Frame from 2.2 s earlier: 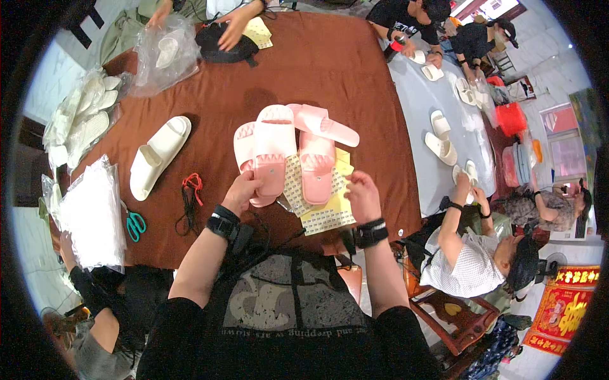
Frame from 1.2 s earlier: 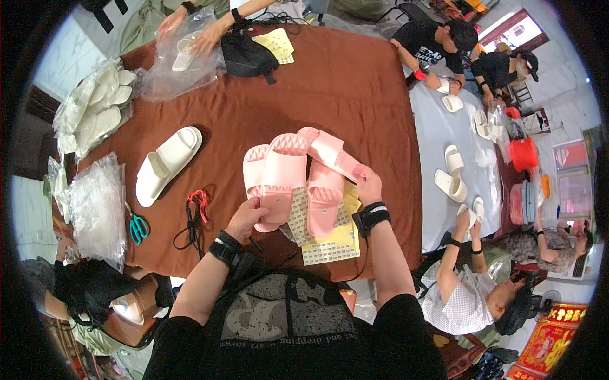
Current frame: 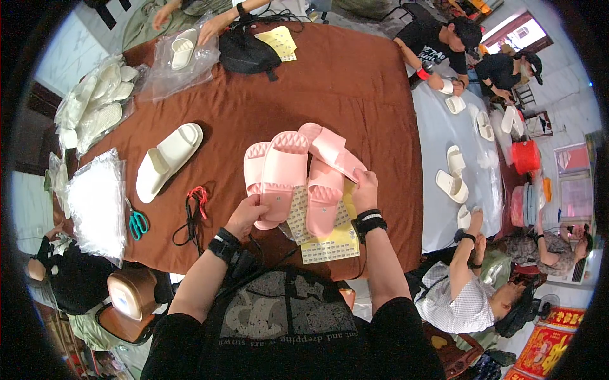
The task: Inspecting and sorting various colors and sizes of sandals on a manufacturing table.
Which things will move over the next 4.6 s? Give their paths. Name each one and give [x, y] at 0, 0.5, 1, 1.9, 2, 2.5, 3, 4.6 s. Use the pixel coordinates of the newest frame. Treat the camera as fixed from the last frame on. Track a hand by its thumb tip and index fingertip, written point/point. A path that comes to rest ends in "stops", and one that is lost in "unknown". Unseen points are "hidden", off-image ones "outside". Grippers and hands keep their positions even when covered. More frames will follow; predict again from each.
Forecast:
pink slide sandal: [284, 176] [283, 175] [286, 173] [377, 138] [413, 124] [427, 137] [439, 150] [439, 150]
pink slide sandal: [333, 152] [333, 152] [339, 152] [364, 164] [402, 145] [413, 139] [422, 133] [422, 133]
pink slide sandal: [324, 196] [324, 196] [324, 196] [324, 196] [324, 196] [324, 196] [324, 196] [326, 183]
yellow size sticker sheet: [330, 240] [330, 240] [330, 240] [330, 240] [330, 240] [330, 240] [330, 240] [344, 247]
left hand: [267, 207]/[271, 203] [267, 207]/[270, 203] [271, 201]/[275, 197] [256, 190]/[264, 189] [217, 184]/[225, 182] [163, 215]/[167, 214] [244, 206]/[247, 199] [311, 219]/[323, 217]
right hand: [360, 181]/[356, 170] [359, 172]/[364, 165] [368, 172]/[368, 174] [377, 183]/[372, 173] [419, 170]/[413, 161] [378, 204]/[377, 198] [346, 257]/[341, 259] [359, 240]/[356, 240]

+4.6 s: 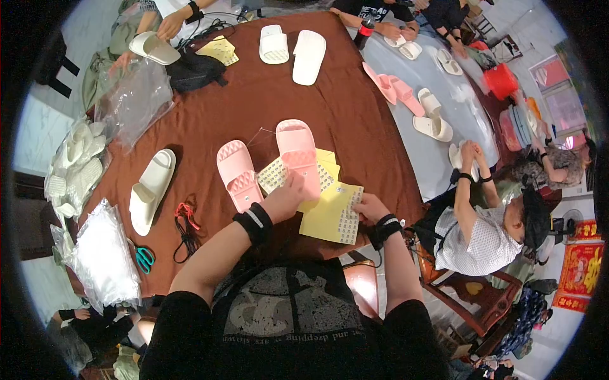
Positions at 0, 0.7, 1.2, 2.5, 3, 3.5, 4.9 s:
pink slide sandal: [298, 159] [299, 148] [286, 151] stops
yellow size sticker sheet: [332, 213] [327, 200] [315, 222] stops
white slide sandal: [147, 201] [147, 201] [147, 201] [255, 190] [270, 171] [274, 176] [326, 178]
white slide sandal: [158, 175] [158, 175] [158, 175] [294, 185] [315, 178] [321, 182] [268, 146]
left hand: [298, 199]/[309, 193] [305, 207]/[308, 197] [187, 179]/[177, 166] [256, 216]/[249, 207] [236, 185]/[230, 169] [228, 184]/[230, 179] [289, 208]/[295, 194]
right hand: [353, 206]/[351, 206] [349, 190]/[350, 188] [373, 200]/[372, 196] [315, 183]/[309, 184] [344, 187]/[335, 182] [352, 193]/[340, 192] [378, 142]/[367, 143]

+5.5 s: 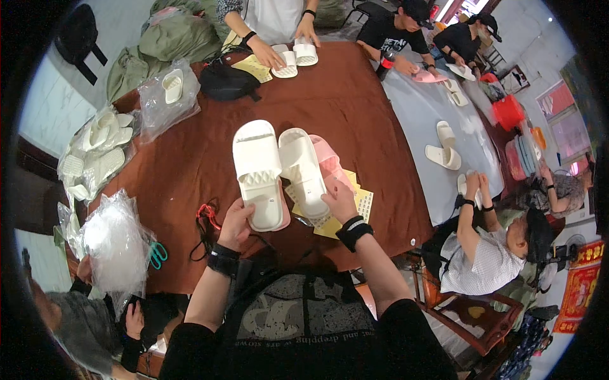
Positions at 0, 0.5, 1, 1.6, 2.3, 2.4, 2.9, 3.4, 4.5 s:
white slide sandal: [259, 175] [266, 180] [286, 183] [291, 185] stops
white slide sandal: [303, 172] [308, 174] [327, 180] [331, 179] [331, 179] stops
left hand: [254, 204]/[258, 195] [266, 210]/[268, 202] [278, 212]/[279, 201] [281, 213]/[284, 206] [281, 213]/[285, 208] [281, 214]/[285, 209] [281, 213]/[284, 210] [280, 214]/[284, 210] [343, 235]/[344, 206]
right hand: [324, 195]/[326, 183] [321, 202]/[318, 198] [328, 215]/[325, 215] [333, 204]/[331, 196] [332, 205]/[331, 198] [334, 204]/[333, 199] [334, 197]/[333, 194] [331, 196]/[336, 191] [373, 150]/[377, 145]

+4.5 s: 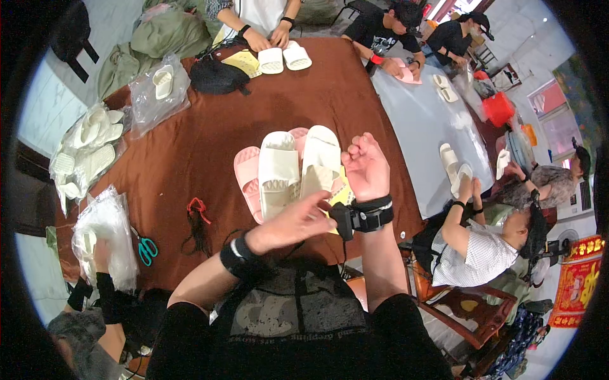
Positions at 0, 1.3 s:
left hand: [332, 224]/[333, 196] [340, 222]/[332, 213]
right hand: [361, 141]/[364, 136] [333, 148]/[332, 144]

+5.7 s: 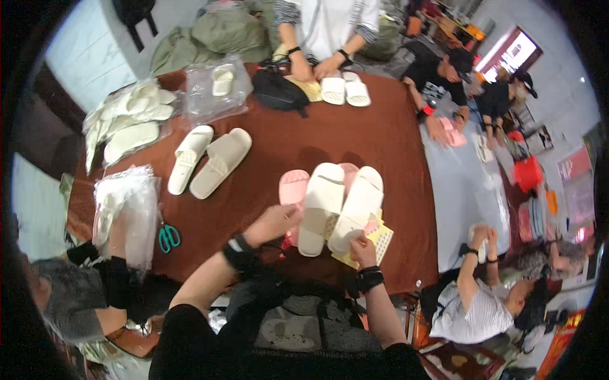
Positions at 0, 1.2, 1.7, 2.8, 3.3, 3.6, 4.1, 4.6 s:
white slide sandal: [321, 208] [332, 193] [331, 191] [299, 182] [296, 183] [308, 178] [336, 175] [320, 182]
white slide sandal: [357, 208] [360, 219] [362, 216] [354, 198] [343, 205] [343, 216] [350, 207] [339, 207]
left hand: [300, 216]/[296, 215] [327, 236]/[333, 228] [325, 235]/[332, 224] [310, 212]/[314, 202] [306, 216]/[311, 208] [316, 225]/[318, 216] [337, 227]/[340, 220] [325, 220]/[333, 219]
right hand: [351, 240]/[355, 237] [352, 240]/[351, 229] [352, 239]/[354, 227] [368, 228]/[365, 229] [373, 216]/[372, 214] [359, 229]/[353, 227] [362, 223]/[354, 222] [362, 232]/[349, 223]

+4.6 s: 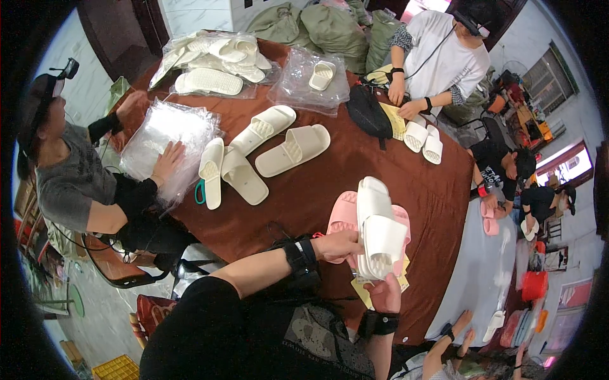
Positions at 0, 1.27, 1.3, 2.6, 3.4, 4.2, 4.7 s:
white slide sandal: [375, 214] [468, 252] [468, 252] hidden hidden hidden hidden
white slide sandal: [383, 243] [470, 257] [470, 257] hidden hidden hidden hidden
cream slide sandal: [293, 150] [299, 149] [300, 148] [436, 254] [441, 245] [382, 249] [378, 247]
cream slide sandal: [262, 130] [262, 130] [262, 130] [401, 221] [380, 231] [353, 223] [347, 220]
left hand: [370, 250]/[375, 252] [288, 179]/[278, 154] [290, 178]/[279, 154] [370, 238]/[373, 217] [366, 238]/[374, 232] [342, 228]/[346, 223] [335, 231]/[338, 214]
right hand: [392, 274]/[384, 261] [398, 290]/[397, 285] [398, 291]/[396, 287] [416, 274]/[423, 261] [416, 277]/[424, 256] [375, 264]/[378, 257] [376, 265]/[380, 257]

